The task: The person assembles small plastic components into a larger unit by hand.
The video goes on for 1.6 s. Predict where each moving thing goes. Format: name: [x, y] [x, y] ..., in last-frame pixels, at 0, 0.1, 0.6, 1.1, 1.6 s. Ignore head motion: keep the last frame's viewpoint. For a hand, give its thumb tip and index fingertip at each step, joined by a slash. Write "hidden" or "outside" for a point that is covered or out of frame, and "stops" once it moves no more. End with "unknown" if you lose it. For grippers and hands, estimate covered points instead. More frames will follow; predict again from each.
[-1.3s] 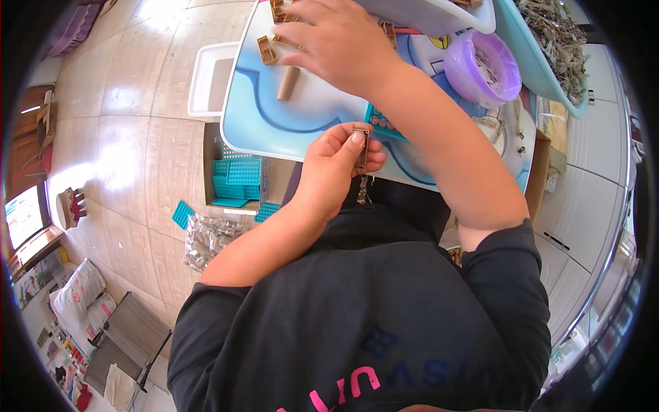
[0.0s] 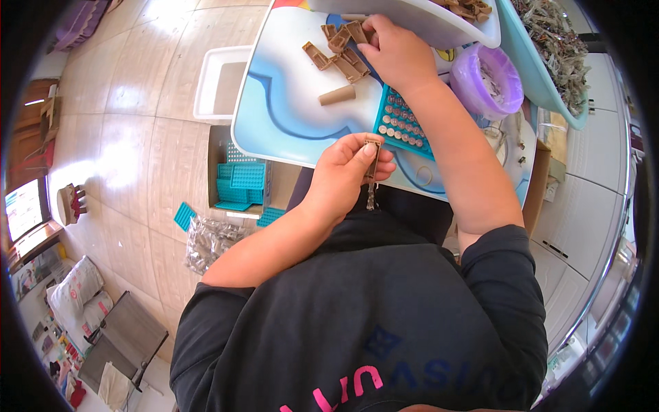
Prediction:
brown plastic casing with wire: [372, 161] [370, 157] [380, 175] [398, 180] [392, 180]
brown plastic cover shell: [357, 32] [358, 31] [399, 163] [428, 178] [406, 180]
left hand: [372, 143]/[381, 142] [368, 141]/[380, 139] [386, 157]/[399, 156] [404, 163]/[415, 161] [394, 154]/[412, 155]
right hand: [362, 43]/[372, 35] [367, 38]/[373, 30] [403, 187]/[406, 154] [409, 203]/[437, 158] [394, 201]/[418, 159]

